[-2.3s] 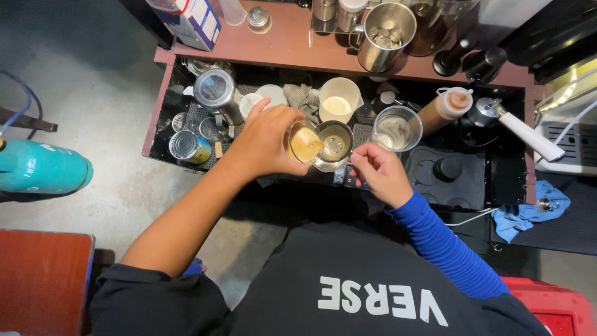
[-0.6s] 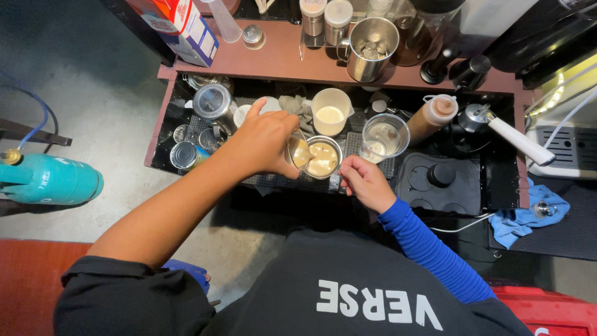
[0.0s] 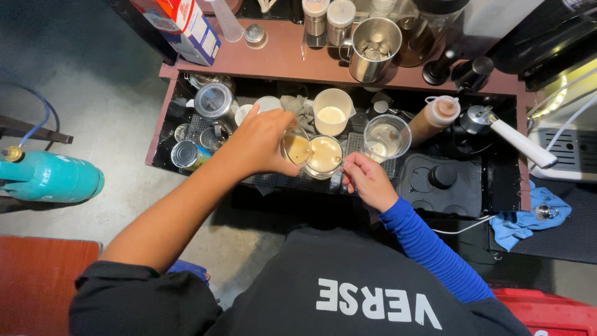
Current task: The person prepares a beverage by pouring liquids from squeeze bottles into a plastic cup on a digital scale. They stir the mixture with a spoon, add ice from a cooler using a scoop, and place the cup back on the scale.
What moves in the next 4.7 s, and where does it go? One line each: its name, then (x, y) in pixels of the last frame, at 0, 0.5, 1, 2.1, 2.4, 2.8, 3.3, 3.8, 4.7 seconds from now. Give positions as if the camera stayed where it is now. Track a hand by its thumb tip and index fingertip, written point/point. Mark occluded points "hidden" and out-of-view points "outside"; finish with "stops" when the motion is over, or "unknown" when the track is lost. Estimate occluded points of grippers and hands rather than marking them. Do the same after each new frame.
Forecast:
clear glass espresso cup: (296, 147) (266, 164) (244, 184) (280, 157) (313, 140) (369, 123) (389, 114) (382, 113) (391, 118)
black metal jigger with handle: (325, 154) (338, 134) (332, 135) (334, 145) (351, 143) (387, 136) (401, 126) (394, 122) (396, 124)
left hand: (295, 171)/(292, 126) (280, 177)/(258, 146) (258, 196)/(235, 168) (293, 177)/(275, 134) (316, 165)/(313, 115) (358, 150)/(373, 103) (374, 132)/(396, 89) (371, 124)/(395, 87) (378, 123)/(409, 86)
right hand: (346, 164)/(343, 171) (362, 146)/(359, 152) (349, 155)/(352, 151) (357, 160)/(353, 165) (372, 161)/(370, 164) (405, 155)/(400, 158) (418, 145)/(412, 149) (414, 139)/(407, 143) (413, 139)/(407, 144)

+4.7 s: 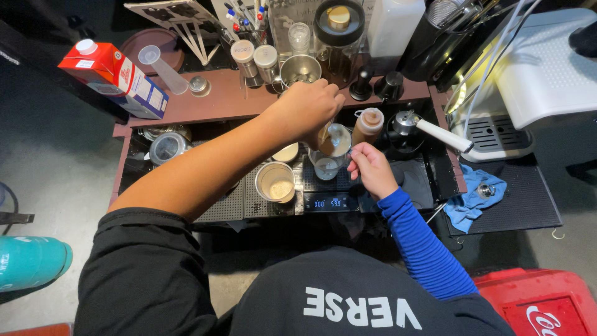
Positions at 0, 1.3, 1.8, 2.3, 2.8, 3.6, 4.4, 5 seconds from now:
clear glass espresso cup: (323, 136) (262, 145) (202, 185) (195, 181) (227, 165) (300, 136) (328, 89) (321, 96)
black metal jigger with handle: (337, 141) (352, 132) (353, 128) (331, 145) (340, 132) (314, 150) (339, 150) (338, 148)
left hand: (314, 143)/(330, 107) (271, 167)/(252, 125) (221, 198)/(189, 165) (214, 191)/(179, 161) (247, 188)/(223, 148) (282, 161)/(310, 120) (355, 136)/(371, 130) (344, 142)/(355, 138)
right hand: (354, 152)/(350, 157) (374, 145)/(370, 150) (370, 141)/(373, 141) (351, 161)/(353, 157) (355, 153)/(354, 153) (336, 165)/(332, 168) (354, 154)/(351, 156) (354, 152)/(351, 155)

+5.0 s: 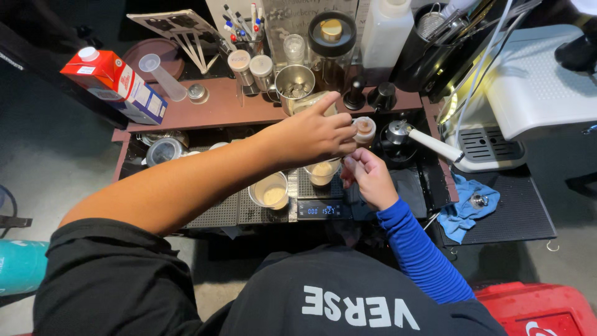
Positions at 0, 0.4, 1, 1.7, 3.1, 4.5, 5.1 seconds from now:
clear glass espresso cup: (312, 104) (302, 103) (258, 154) (184, 212) (175, 202) (514, 150) hidden
black metal jigger with handle: (332, 155) (332, 153) (336, 139) (275, 166) (322, 152) (531, 196) (531, 196)
left hand: (335, 149)/(346, 145) (331, 140)/(340, 132) (266, 178)/(253, 137) (190, 218)/(170, 191) (181, 211)/(171, 176) (525, 149)/(501, 130) (507, 182)/(502, 175)
right hand: (347, 159)/(344, 161) (351, 161)/(347, 164) (355, 158)/(352, 159) (291, 187)/(289, 181) (326, 174)/(327, 171) (573, 229)/(579, 221) (555, 194)/(548, 187)

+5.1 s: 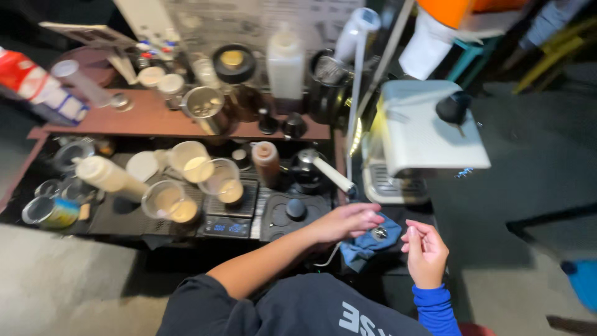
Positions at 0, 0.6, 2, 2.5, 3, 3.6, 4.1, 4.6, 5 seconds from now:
long twisted bar spoon: hidden hidden hidden hidden hidden hidden hidden (366, 53) (296, 109)
left hand: (370, 213)/(377, 208) (176, 273)/(173, 277) (38, 193)/(53, 179) (49, 179)/(63, 169) outside/(51, 136) outside (163, 169)/(172, 125) (190, 150)/(197, 133) (192, 155)/(197, 142)
right hand: (411, 228)/(408, 222) (251, 203)/(246, 196) (147, 61)/(153, 51) (105, 72)/(93, 16) (56, 172)/(24, 132) (225, 116)/(253, 87) (337, 58)/(343, 56) (415, 22)/(398, 15) (347, 103)/(345, 105)

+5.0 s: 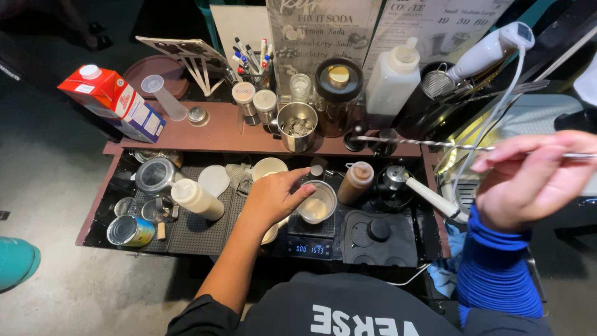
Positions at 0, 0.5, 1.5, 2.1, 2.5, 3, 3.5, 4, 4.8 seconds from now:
long twisted bar spoon: (457, 147) (318, 197) (314, 196) (317, 190) (319, 192) (317, 188) (317, 188) (323, 191) (318, 195)
left hand: (315, 187)/(309, 168) (291, 227)/(291, 175) (314, 220)/(321, 170) (316, 219)/(322, 171) stops
right hand: (558, 153)/(536, 150) (335, 180)/(333, 184) (312, 186)/(315, 183) (323, 174)/(327, 176) (324, 175)/(328, 178) (317, 182)/(320, 182) (319, 178)/(323, 180) (328, 176)/(333, 179) (322, 181)/(326, 182)

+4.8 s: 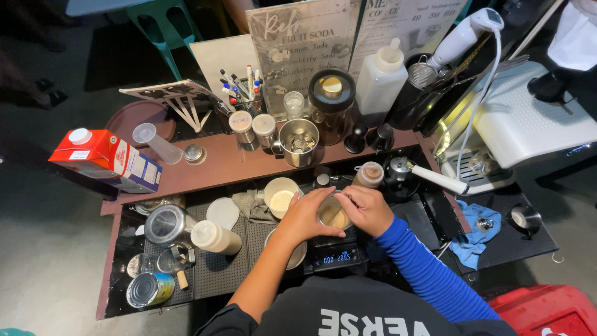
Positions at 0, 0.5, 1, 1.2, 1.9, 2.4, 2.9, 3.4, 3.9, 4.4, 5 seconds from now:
right hand: (338, 196)/(341, 196) (336, 200)/(339, 199) (331, 210)/(334, 209) (334, 207)/(338, 206) (343, 206)/(345, 205) (345, 206)/(345, 204) (343, 206)/(344, 205) (345, 206)/(345, 205) (343, 202)/(347, 200) (340, 203)/(341, 201) (338, 201)/(341, 199)

